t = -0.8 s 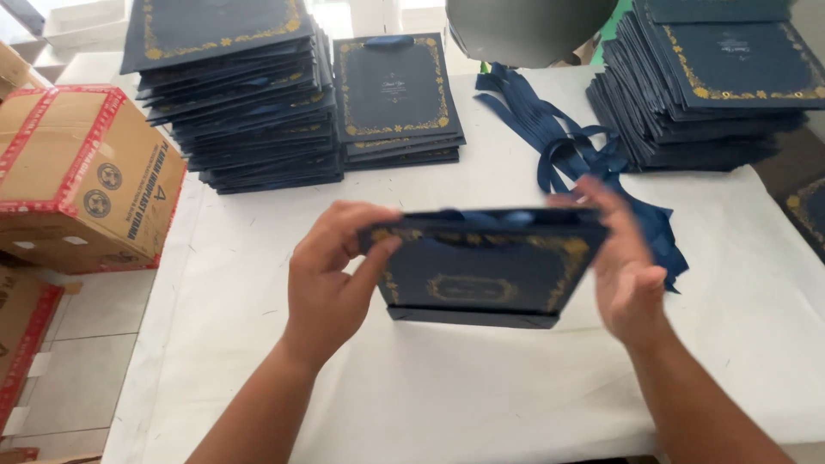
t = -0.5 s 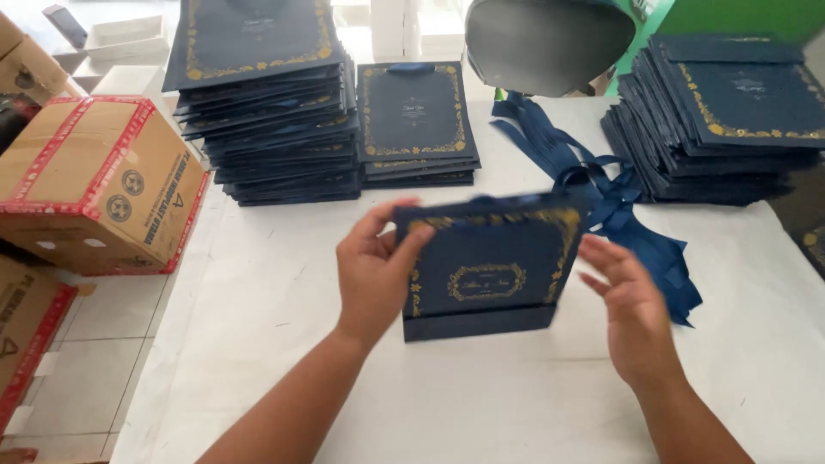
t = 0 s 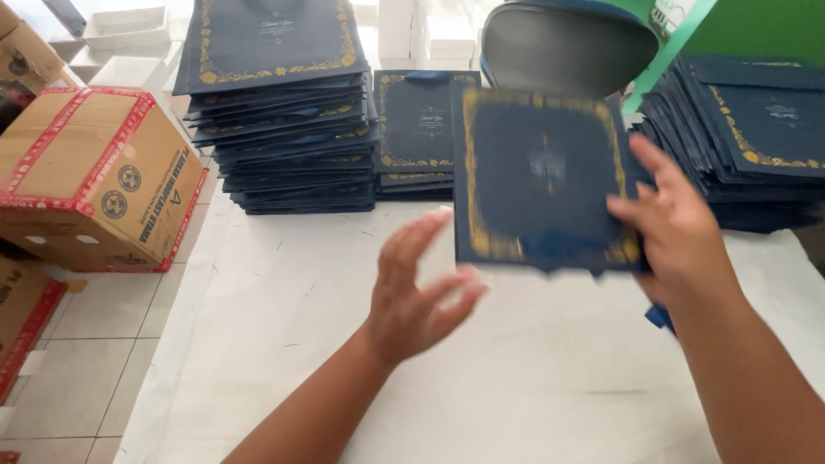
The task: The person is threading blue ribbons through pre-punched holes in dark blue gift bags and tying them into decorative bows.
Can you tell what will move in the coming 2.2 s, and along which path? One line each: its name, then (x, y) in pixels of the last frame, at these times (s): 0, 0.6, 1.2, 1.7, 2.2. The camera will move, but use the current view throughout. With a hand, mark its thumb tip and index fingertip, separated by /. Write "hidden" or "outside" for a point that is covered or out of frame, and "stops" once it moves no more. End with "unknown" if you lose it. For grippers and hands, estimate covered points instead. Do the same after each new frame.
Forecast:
dark blue gift bag with gold border and ribbon: (548, 180) (437, 123) (429, 133) (441, 145) (441, 145)
left hand: (492, 291)/(467, 248) (453, 287)/(470, 238) (452, 286)/(467, 242) (453, 283)/(462, 245) (456, 273)/(445, 211)
right hand: (611, 202)/(626, 142) (452, 121)/(482, 95) (395, 131)/(411, 98) (523, 107)/(545, 44) (758, 197)/(783, 128)

